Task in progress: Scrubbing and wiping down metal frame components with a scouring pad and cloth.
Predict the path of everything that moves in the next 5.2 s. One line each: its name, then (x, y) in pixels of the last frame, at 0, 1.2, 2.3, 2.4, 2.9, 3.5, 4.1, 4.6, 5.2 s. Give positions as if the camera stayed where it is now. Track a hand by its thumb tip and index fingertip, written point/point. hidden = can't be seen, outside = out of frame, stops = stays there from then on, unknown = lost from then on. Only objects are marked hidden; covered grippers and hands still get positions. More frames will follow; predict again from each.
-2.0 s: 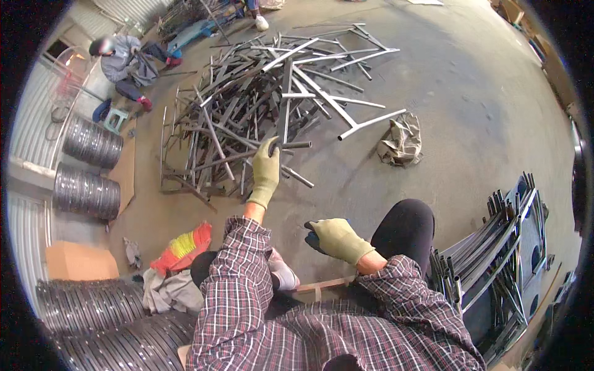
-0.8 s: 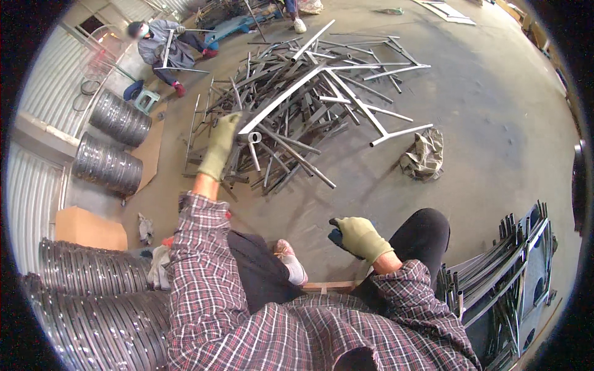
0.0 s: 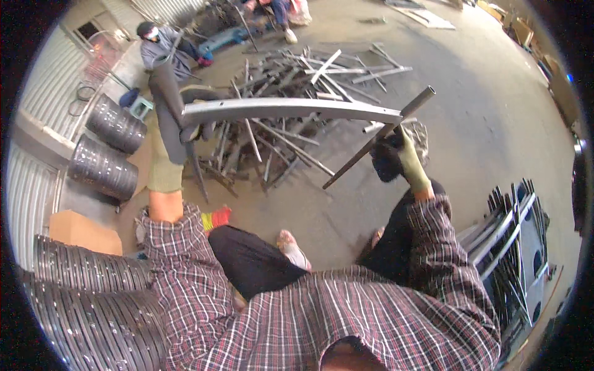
curved metal frame with two end tubes: (299, 107) (341, 128) (329, 134) (327, 134) (318, 135) (321, 134) (323, 134) (337, 125) (347, 139)
blue cloth: (386, 162) (386, 174) (405, 147) (403, 148) (395, 144) (390, 150) (390, 155) (389, 169) (387, 175)
left hand: (182, 88)/(210, 91) (273, 105)/(268, 103) (258, 150)/(270, 157) (256, 150)/(269, 156) (254, 156)/(262, 154) (253, 150)/(260, 150) (248, 150)/(255, 151) (269, 101)/(259, 104) (284, 112)/(275, 111)
right hand: (382, 142)/(382, 126) (396, 148)/(396, 149) (406, 122)/(401, 114) (403, 121)/(399, 114) (394, 115)/(390, 107) (397, 118)/(396, 111) (396, 122)/(396, 116) (407, 145)/(406, 140) (403, 150)/(403, 146)

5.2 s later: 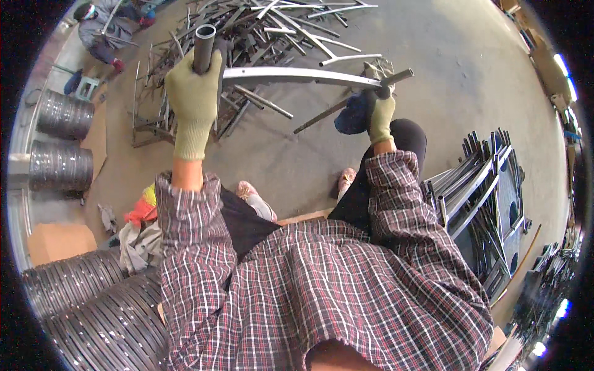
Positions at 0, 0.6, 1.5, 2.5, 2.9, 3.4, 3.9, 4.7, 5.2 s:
curved metal frame with two end tubes: (304, 74) (295, 77) (286, 101) (286, 94) (317, 92) (311, 86) (284, 63) (272, 51) (275, 54)
blue cloth: (354, 114) (350, 110) (361, 106) (361, 111) (370, 119) (365, 122) (429, 134) (444, 245) (416, 247)
left hand: (218, 49)/(208, 50) (210, 64)/(199, 63) (184, 126)/(192, 121) (168, 115)/(180, 110) (230, 62)/(219, 64) (202, 67)/(202, 66) (177, 58)/(159, 53) (158, 54)/(159, 37) (158, 52)/(151, 38)
right hand: (372, 87)/(372, 83) (365, 87)/(366, 81) (377, 77)/(383, 63) (398, 69)/(399, 61) (391, 92)/(386, 92) (389, 83)/(384, 85) (517, 154)/(510, 135) (478, 233)/(481, 223) (457, 230)/(464, 226)

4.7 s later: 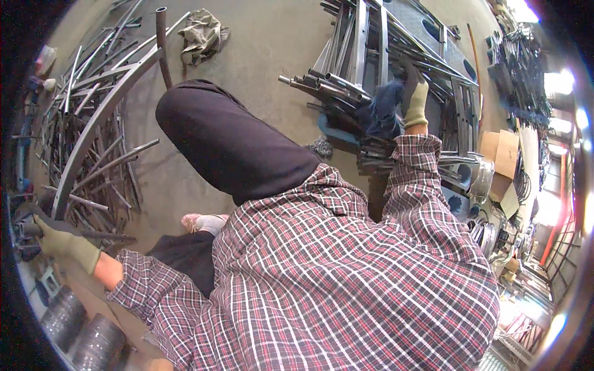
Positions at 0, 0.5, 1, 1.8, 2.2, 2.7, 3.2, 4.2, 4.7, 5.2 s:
curved metal frame with two end tubes: (96, 119) (97, 120) (99, 112) (99, 129) (96, 131) (102, 134) (101, 138) (111, 131) (107, 134) (63, 172)
blue cloth: (382, 109) (357, 133) (342, 132) (349, 75) (338, 71) stops
left hand: (43, 225)/(32, 216) (41, 226)/(29, 226) (41, 234)/(37, 241) (46, 220)/(44, 236) (48, 231)/(40, 240) (46, 227)/(49, 241) (49, 235)/(49, 243) (53, 219)/(42, 213) (50, 224)/(45, 220) (68, 265)/(71, 251)
right hand: (406, 71)/(400, 60) (382, 86)/(386, 76) (342, 137)/(346, 132) (375, 79)/(379, 66) (383, 113)/(390, 100) (369, 98)/(375, 93) (368, 106)/(377, 93) (183, 36)/(173, 41) (176, 39)/(168, 46) unknown

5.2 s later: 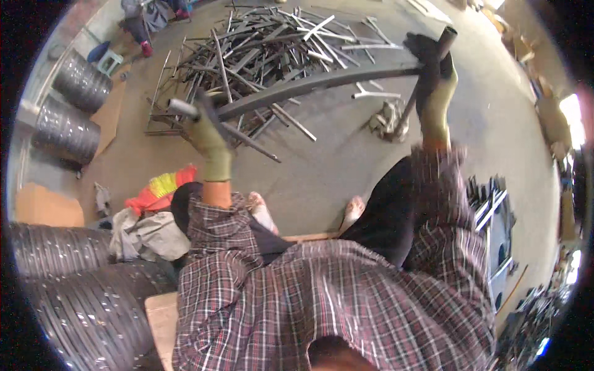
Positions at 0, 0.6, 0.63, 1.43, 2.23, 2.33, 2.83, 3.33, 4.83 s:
curved metal frame with two end tubes: (316, 83) (313, 86) (314, 87) (298, 84) (310, 99) (321, 97) (296, 100) (335, 91) (340, 99)
steel wool scouring pad: (384, 261) (384, 261) (384, 261) (384, 261) (384, 197) (398, 175) (313, 90) (275, 99) hidden
left hand: (200, 92)/(209, 92) (207, 86)/(222, 90) (208, 87)/(223, 91) (211, 96)/(220, 99) (223, 92)/(229, 85) (222, 86)/(242, 78) (243, 86)/(258, 77) (245, 85)/(253, 75) (261, 89)/(276, 78)
right hand: (428, 53)/(419, 44) (412, 68)/(404, 59) (407, 68)/(398, 60) (353, 281)/(356, 278) (388, 208)/(394, 200) (408, 177)/(415, 166) (331, 85)/(328, 65) (302, 100)/(288, 77) (269, 129)/(261, 116)

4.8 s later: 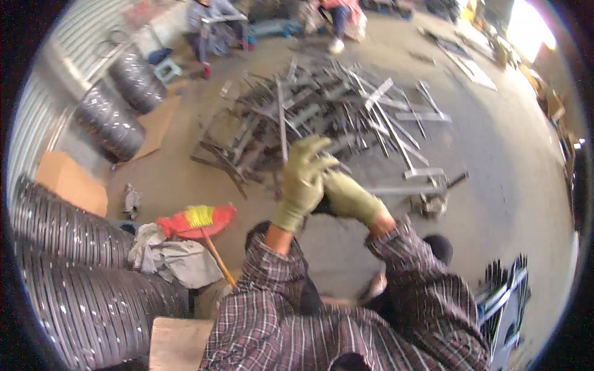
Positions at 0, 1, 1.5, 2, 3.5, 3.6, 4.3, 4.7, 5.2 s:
curved metal frame with two end tubes: (390, 190) (372, 186) (364, 187) (374, 190) (387, 193) (385, 194) (392, 193) (398, 196) (397, 197)
steel wool scouring pad: hidden (425, 185) (393, 182) (406, 183) (428, 186) (437, 189) (430, 188) (444, 189) (437, 196)
left hand: (317, 167)/(334, 160) (315, 157)/(324, 162) (313, 162)/(321, 165) (311, 164)/(319, 165) (321, 167)/(330, 168) (325, 167)/(334, 169) (325, 163)/(336, 162) (327, 166)/(337, 165) (327, 170)/(335, 168)
right hand: (316, 203)/(310, 189) (422, 188)/(424, 169) (389, 190)/(392, 169) (409, 192)/(409, 179) (407, 193)/(409, 184) (423, 191)/(425, 181) (438, 189)/(436, 181) (445, 187)/(445, 179) (444, 195)/(443, 178)

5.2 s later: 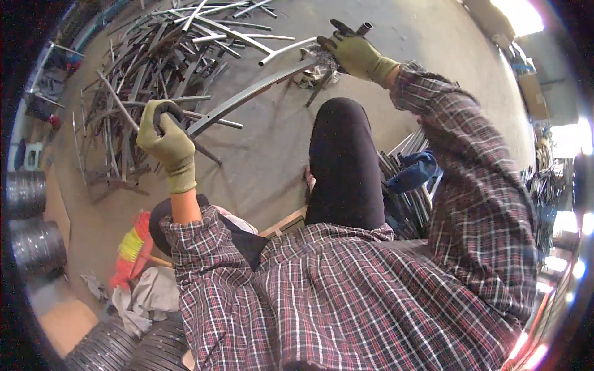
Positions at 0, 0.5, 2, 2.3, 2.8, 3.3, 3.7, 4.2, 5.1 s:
curved metal frame with two end tubes: (260, 86) (262, 89) (267, 78) (278, 70) (250, 81) (273, 68) (267, 65) stops
steel wool scouring pad: (322, 63) (201, 132) (329, 56) (180, 110) (259, 80) (218, 104) (255, 78) (246, 77) (260, 72)
left hand: (161, 117)/(167, 108) (174, 109)/(182, 99) (163, 93)/(171, 85) (160, 102)/(170, 91) (171, 87)/(182, 80) (169, 92)/(177, 84) (158, 100)/(163, 90) (167, 96)/(176, 88) (186, 86)/(194, 78)
right hand: (328, 57)/(316, 40) (216, 132)/(211, 114) (319, 61)/(311, 46) (196, 124)/(190, 119) (278, 91)/(271, 62) (192, 111)/(189, 107) (283, 67)/(260, 56) (262, 64)/(242, 61) (277, 61)/(254, 57)

